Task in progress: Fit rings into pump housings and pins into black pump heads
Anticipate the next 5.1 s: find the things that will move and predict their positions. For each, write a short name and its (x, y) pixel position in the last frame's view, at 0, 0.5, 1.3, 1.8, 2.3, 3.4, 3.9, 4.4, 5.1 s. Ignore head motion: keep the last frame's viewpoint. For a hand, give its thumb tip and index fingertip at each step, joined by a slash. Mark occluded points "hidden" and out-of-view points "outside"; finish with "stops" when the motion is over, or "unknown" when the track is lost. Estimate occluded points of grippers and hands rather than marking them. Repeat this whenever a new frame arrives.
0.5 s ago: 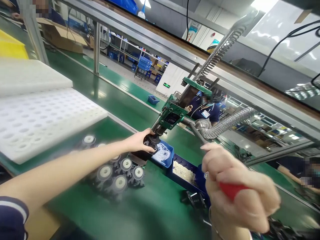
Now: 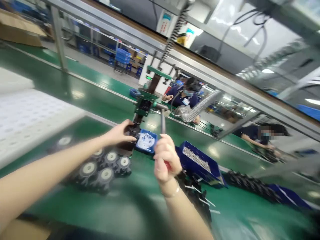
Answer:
black pump assembly with head: (132, 131) hidden hidden (157, 191) (161, 188) (161, 188) (160, 189) (164, 191) (159, 187)
press lever with red knob: (165, 163) (212, 84) hidden hidden hidden hidden hidden hidden hidden
small metal pin: hidden hidden hidden hidden (172, 176) (153, 179) (154, 184) hidden hidden
small metal pin: hidden hidden hidden hidden hidden (168, 180) (169, 184) (170, 187) (167, 186)
right hand: (157, 157)/(154, 161) (211, 113)/(182, 111) (194, 156)/(195, 158) (202, 151)/(202, 156) (175, 170)/(174, 176) (169, 176)/(169, 181) (170, 180)/(170, 185) (171, 182)/(169, 187) (169, 185)/(167, 188)

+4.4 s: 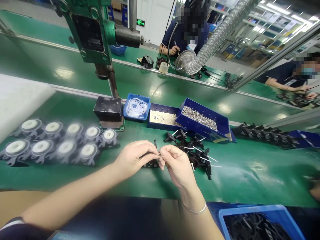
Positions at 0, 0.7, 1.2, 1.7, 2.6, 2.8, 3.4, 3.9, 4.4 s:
black pump assembly with head: (151, 161) (151, 155) (151, 155) (151, 156) (155, 161) (156, 160) (158, 159) (161, 160) (165, 160)
small metal pin: hidden hidden hidden hidden hidden hidden (195, 112) (153, 164) (148, 163)
left hand: (158, 156)/(159, 156) (152, 142)/(153, 144) (150, 147)/(155, 143) (152, 170)/(153, 144) (152, 170)/(156, 148) (152, 170)/(155, 149) (152, 170)/(155, 148) (153, 169)/(152, 139) (152, 168)/(153, 141)
right hand: (160, 150)/(160, 155) (163, 151)/(161, 153) (161, 156)/(157, 156) (181, 144)/(182, 135) (194, 114)/(196, 115) (193, 114)/(195, 117) (193, 111)/(198, 114) (158, 164)/(153, 162) (154, 166)/(147, 163)

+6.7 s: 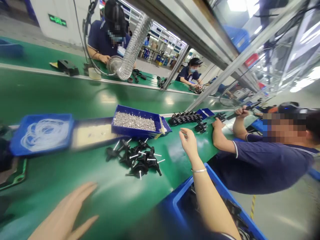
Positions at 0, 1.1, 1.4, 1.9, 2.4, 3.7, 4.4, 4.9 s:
pump housing with white rotor: hidden (24, 219) (41, 229) (36, 221) (34, 222) (29, 237) (29, 237) outside
black pump head with shaft: hidden (150, 174) (96, 173) (59, 167) (11, 211) (29, 224) (29, 229) outside
left hand: (91, 215)/(94, 188) (25, 226)/(41, 193) outside/(47, 205) (43, 238)/(34, 195) (45, 238)/(29, 193) outside/(38, 212) (44, 239)/(37, 212) outside
right hand: (180, 133)/(179, 128) (150, 173)/(154, 166) (99, 169)/(100, 162) (59, 159)/(63, 156) (14, 206)/(16, 203) (20, 228)/(35, 221) (16, 232)/(34, 221) unknown

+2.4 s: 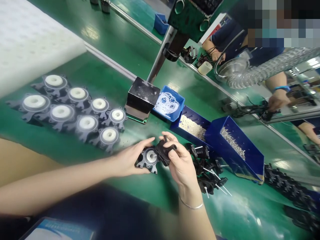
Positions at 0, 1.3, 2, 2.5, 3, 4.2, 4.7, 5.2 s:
pump housing with white rotor: (150, 158) (145, 163) (145, 163) (138, 107) (152, 87) (142, 106) (162, 171) (165, 171)
black pump head with shaft: (165, 151) (154, 160) (153, 162) (146, 101) (157, 80) (148, 99) (166, 167) (168, 168)
left hand: (150, 172)/(153, 139) (148, 173)/(154, 155) (148, 172)/(154, 154) (145, 130)/(147, 101) (156, 101)/(158, 75) (153, 122)/(152, 98) (162, 175)/(169, 164) (161, 174)/(174, 165)
right hand: (169, 151)/(166, 147) (151, 158)/(156, 161) (150, 158)/(154, 159) unknown

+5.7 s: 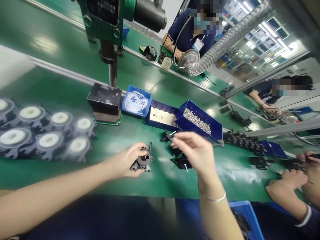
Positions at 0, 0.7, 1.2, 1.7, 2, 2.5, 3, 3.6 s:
small metal pin: (171, 139) (152, 158) (151, 160) (150, 161) (150, 161) (152, 159) stops
small metal pin: hidden hidden hidden hidden hidden hidden (193, 118) (178, 125)
left hand: (141, 169)/(148, 153) (142, 168)/(147, 153) (141, 167)/(147, 153) (141, 167)/(147, 152) (141, 168)/(147, 153) (140, 166)/(146, 153) (140, 165)/(147, 154) (143, 168)/(145, 146)
right hand: (176, 139)/(177, 135) (154, 166)/(150, 159) (153, 166)/(149, 158) (154, 166)/(150, 159) (153, 166)/(151, 159) (164, 160)/(160, 150) (193, 119)/(194, 121) (178, 126)/(178, 129)

